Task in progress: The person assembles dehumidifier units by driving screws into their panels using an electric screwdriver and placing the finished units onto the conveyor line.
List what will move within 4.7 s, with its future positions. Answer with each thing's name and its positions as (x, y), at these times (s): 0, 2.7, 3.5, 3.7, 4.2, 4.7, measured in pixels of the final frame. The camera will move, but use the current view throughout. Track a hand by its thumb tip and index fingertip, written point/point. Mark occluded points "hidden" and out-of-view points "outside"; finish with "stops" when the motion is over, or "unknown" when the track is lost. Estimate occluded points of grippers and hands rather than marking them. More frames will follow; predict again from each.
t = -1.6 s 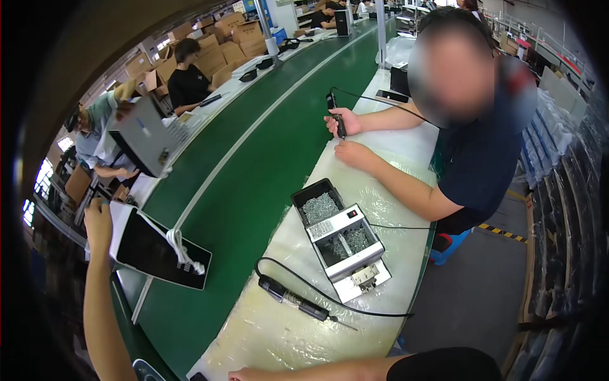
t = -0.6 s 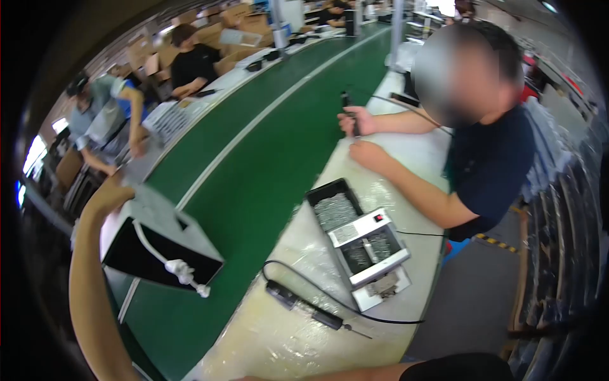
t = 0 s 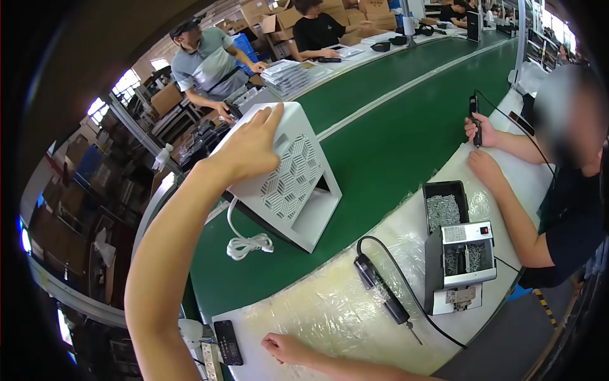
white and black dehumidifier: (284, 176) (290, 373) (306, 377) (307, 380) outside (324, 378)
black corded electric screwdriver: (383, 291) (383, 291) (383, 291) (381, 290) (416, 309) (533, 328)
left hand: (269, 155)/(279, 105) outside outside outside outside/(386, 363) outside/(401, 365)
right hand: (263, 344)/(264, 347) (332, 317)/(323, 314) (361, 318)/(355, 312) (377, 299)/(384, 285) (418, 341)/(429, 319) (527, 355)/(552, 298)

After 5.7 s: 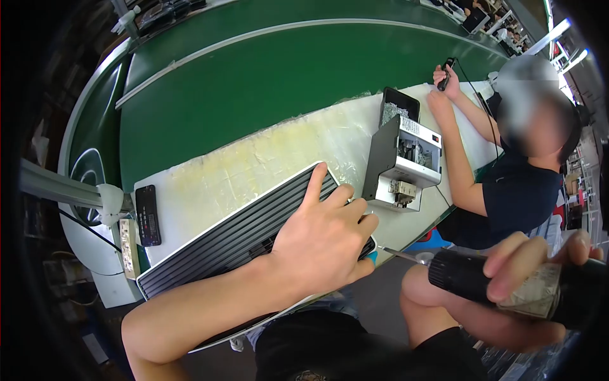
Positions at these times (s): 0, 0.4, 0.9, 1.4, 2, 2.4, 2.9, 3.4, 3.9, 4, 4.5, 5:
white and black dehumidifier: (257, 257) (256, 258) (257, 257) (256, 233) (262, 239) (265, 238) (262, 236) (268, 215) (276, 228) (275, 226) (261, 237) (252, 243)
black corded electric screwdriver: (523, 286) (498, 269) (501, 273) (471, 193) (479, 345) outside outside (481, 206) (470, 242) (476, 284) outside outside
left hand: (365, 260)/(356, 227) (366, 257)/(355, 227) (364, 260)/(355, 225) (358, 219)/(360, 184) (274, 299)/(266, 238) (277, 298)/(257, 239) (276, 298)/(257, 240) (281, 282)/(280, 220) (237, 328)/(219, 294) (229, 332)/(207, 299) (222, 340)/(202, 304) (220, 339)/(199, 309)
right hand: (529, 365)/(591, 256) (509, 337)/(561, 195) (525, 339)/(561, 211) (471, 204)/(500, 180) unknown

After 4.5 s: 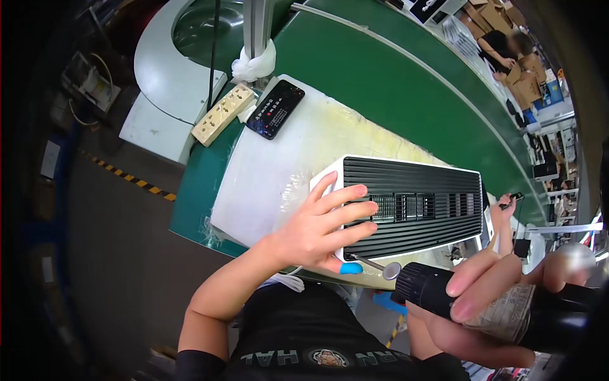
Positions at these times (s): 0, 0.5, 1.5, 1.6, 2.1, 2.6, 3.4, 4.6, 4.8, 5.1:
white and black dehumidifier: (400, 210) (388, 210) (353, 179) (347, 173) (391, 255) (418, 220) (430, 234) (410, 227) stops
black corded electric screwdriver: (500, 310) (465, 315) (454, 264) (448, 265) (457, 283) (493, 288) (511, 262) (547, 229) stops
left hand: (361, 268)/(370, 225) (355, 266)/(367, 227) (283, 230)/(280, 213) (285, 220)/(282, 202) (295, 207)/(285, 182) (446, 188)/(428, 172) (461, 236)/(460, 219) (458, 231)/(456, 222) stops
right hand: (524, 364)/(566, 259) outside/(564, 254) (458, 262)/(455, 243) (452, 263)/(448, 242) (451, 294)/(449, 260) (500, 296)/(501, 272) (518, 268)/(526, 260) (560, 246)/(564, 203) (560, 246)/(563, 202) (559, 258)/(563, 214)

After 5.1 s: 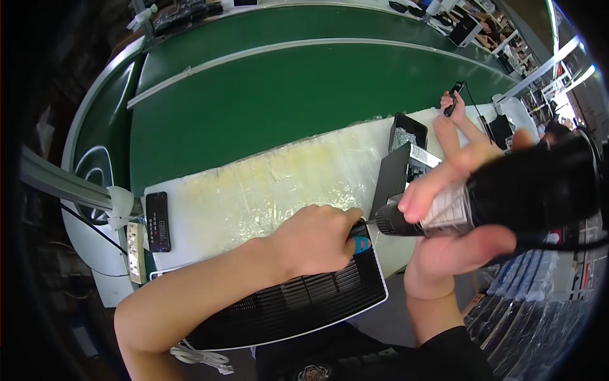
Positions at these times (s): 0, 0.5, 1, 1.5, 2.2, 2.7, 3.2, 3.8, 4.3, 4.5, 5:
white and black dehumidifier: (276, 291) (296, 284) (292, 298) (277, 304) (276, 307) (301, 301) (297, 272) (282, 260) (254, 302) (234, 314) (221, 322)
black corded electric screwdriver: (471, 202) (485, 214) (523, 255) (401, 322) (299, 351) (334, 288) (585, 265) (473, 217) (497, 348) outside (112, 345)
left hand: (351, 242)/(348, 227) (242, 291)/(240, 250) (277, 285)/(278, 252) (270, 283)/(265, 272) (273, 285)/(272, 264) (265, 285)/(275, 264) (247, 275)/(240, 244) (174, 317)/(177, 288) (187, 314)/(188, 289) (187, 315)/(188, 290) (195, 310)/(187, 288)
right hand: (524, 274)/(515, 131) (487, 221)/(506, 197) (523, 261)/(521, 212) outside/(506, 156) outside/(362, 197) (252, 338)/(330, 209) (586, 283)/(589, 229) (479, 222)/(488, 199) unknown

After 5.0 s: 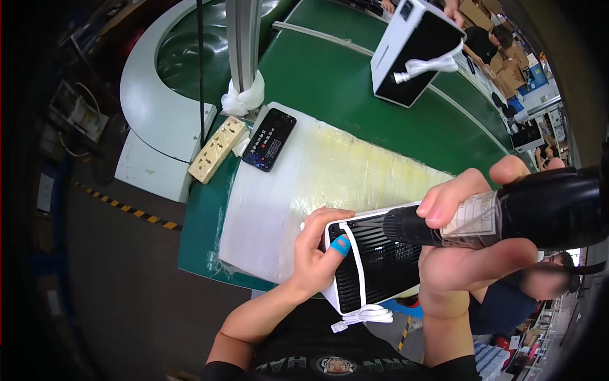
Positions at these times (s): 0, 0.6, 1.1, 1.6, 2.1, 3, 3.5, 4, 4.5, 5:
white and black dehumidifier: (381, 259) (412, 250) (425, 240) (416, 244) (388, 267) (427, 236) (373, 219) (360, 215) (479, 87) (460, 91)
black corded electric screwdriver: (490, 215) (513, 162) (509, 279) (521, 275) (506, 244) (527, 189) (517, 267) (511, 271) (504, 244) (495, 213)
left hand: (347, 240)/(348, 216) (348, 238)/(345, 217) (350, 246)/(355, 218) (354, 246)/(347, 221) (356, 247)/(353, 222) (341, 242)/(340, 220) (302, 219)/(300, 227) (314, 149)/(311, 150) (455, 47)/(487, 56) (437, 51)/(465, 49)
right hand: (538, 255)/(538, 142) (533, 230)/(540, 158) (522, 281)/(527, 278) (542, 280)/(541, 262) (576, 289)/(564, 169) (548, 250)/(565, 165) (538, 274)/(550, 244) (528, 275)/(541, 256) (524, 249)/(531, 224) (516, 218)/(513, 189)

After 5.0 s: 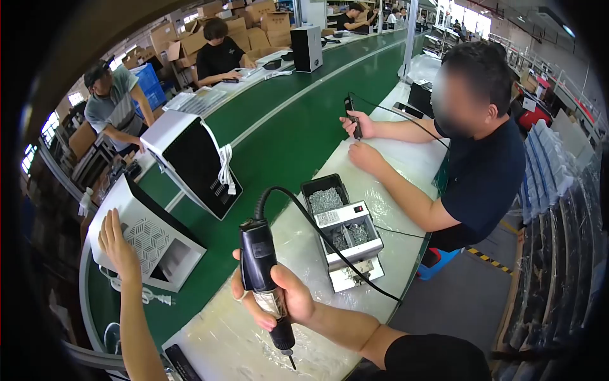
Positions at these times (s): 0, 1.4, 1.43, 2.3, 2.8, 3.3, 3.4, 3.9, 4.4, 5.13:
white and black dehumidifier: (147, 238) (155, 225) stops
black corded electric screwdriver: (266, 286) (249, 297) (249, 296) (276, 273) stops
left hand: (118, 243)/(113, 210) (223, 330)/(214, 314) (223, 330)/(214, 314) (227, 310)/(226, 303) (206, 305)/(206, 296) (197, 302)/(199, 296) (202, 302)/(203, 295) (206, 302)/(205, 295) (204, 307)/(204, 300) (205, 338)/(199, 318)
right hand: (279, 266)/(234, 249) (230, 291)/(238, 285) (231, 291)/(242, 284) (225, 305)/(224, 285) (205, 325)/(201, 310) (198, 312)/(200, 305) (203, 305)/(203, 301) (212, 303)/(209, 298) (208, 309)/(206, 305) (206, 301)/(200, 312)

